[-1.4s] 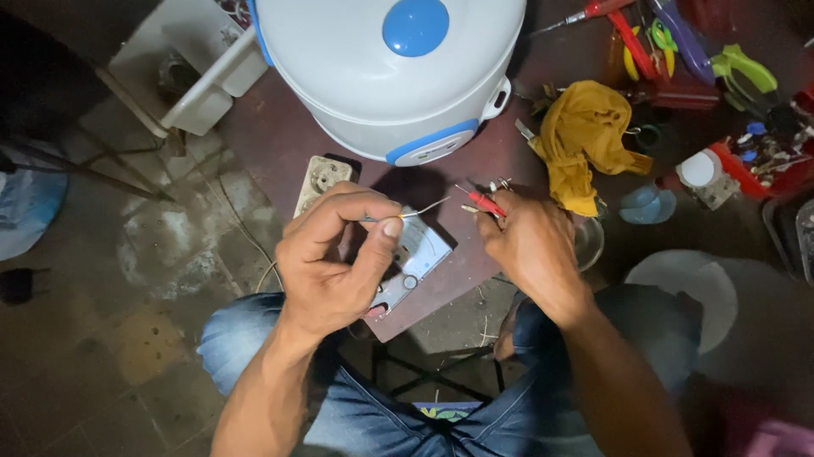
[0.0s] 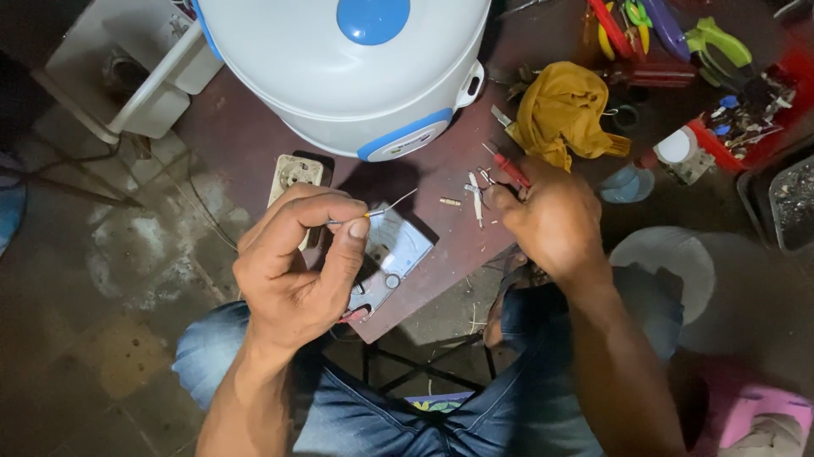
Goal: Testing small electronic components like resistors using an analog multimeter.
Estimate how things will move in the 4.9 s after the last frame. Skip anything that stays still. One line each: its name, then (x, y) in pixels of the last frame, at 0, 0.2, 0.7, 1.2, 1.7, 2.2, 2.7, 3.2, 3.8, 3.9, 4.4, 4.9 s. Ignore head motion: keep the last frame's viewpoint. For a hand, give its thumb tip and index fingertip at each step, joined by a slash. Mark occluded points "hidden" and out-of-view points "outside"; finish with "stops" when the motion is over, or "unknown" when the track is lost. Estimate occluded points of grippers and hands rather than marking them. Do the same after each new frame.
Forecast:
small metal thermal fuse with wire leads: (375, 212) (378, 212) (382, 209) (408, 220) (396, 236) (399, 232) (348, 211) (354, 211) (360, 210) stops
red and black multimeter probes: (509, 170) (495, 174) (536, 158) (487, 203) (491, 178) (492, 180) (448, 231) (449, 237) stops
small component with two white leads: (486, 176) (486, 176) (495, 160) (426, 227) (420, 209) (420, 221) (373, 239) stops
left hand: (363, 223)/(357, 212) (363, 223)/(359, 211) (371, 224)/(370, 211) (396, 239)/(394, 220) (386, 244)/(384, 223) (387, 246)/(383, 225) (338, 229)/(330, 210) (343, 230)/(337, 210) stops
right hand: (499, 192)/(516, 191) (497, 188)/(504, 182) (513, 180)/(507, 159) (442, 218)/(454, 179) (432, 190)/(461, 141) (434, 194)/(455, 139) (387, 259)/(394, 234) (384, 253)/(392, 242) stops

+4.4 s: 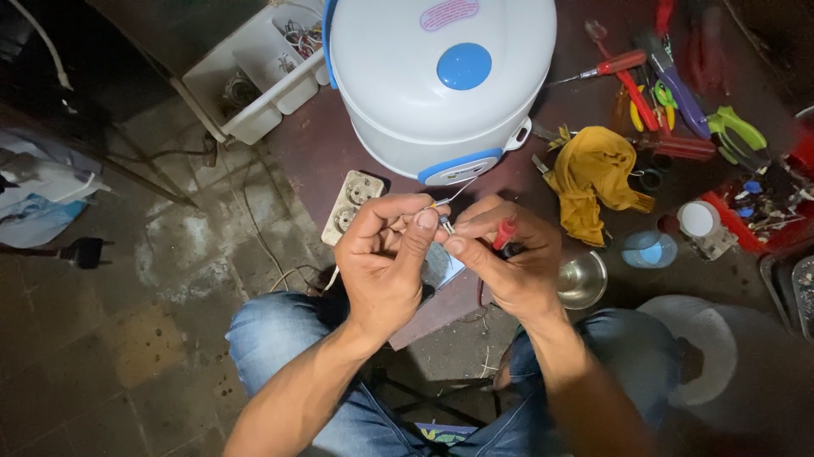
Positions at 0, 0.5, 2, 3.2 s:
small metal thermal fuse with wire leads: (441, 202) (442, 203) (412, 190) hidden
red and black multimeter probes: (506, 235) (506, 236) (595, 185) (558, 207)
small component with two white leads: (446, 226) (448, 226) (535, 177) (525, 238)
left hand: (429, 215)/(426, 198) (431, 216)/(427, 198) (406, 202)/(400, 188) (453, 205)/(450, 193)
right hand: (445, 242)/(456, 234) (444, 241)/(456, 234) (537, 204)/(551, 192) (546, 225)/(557, 242)

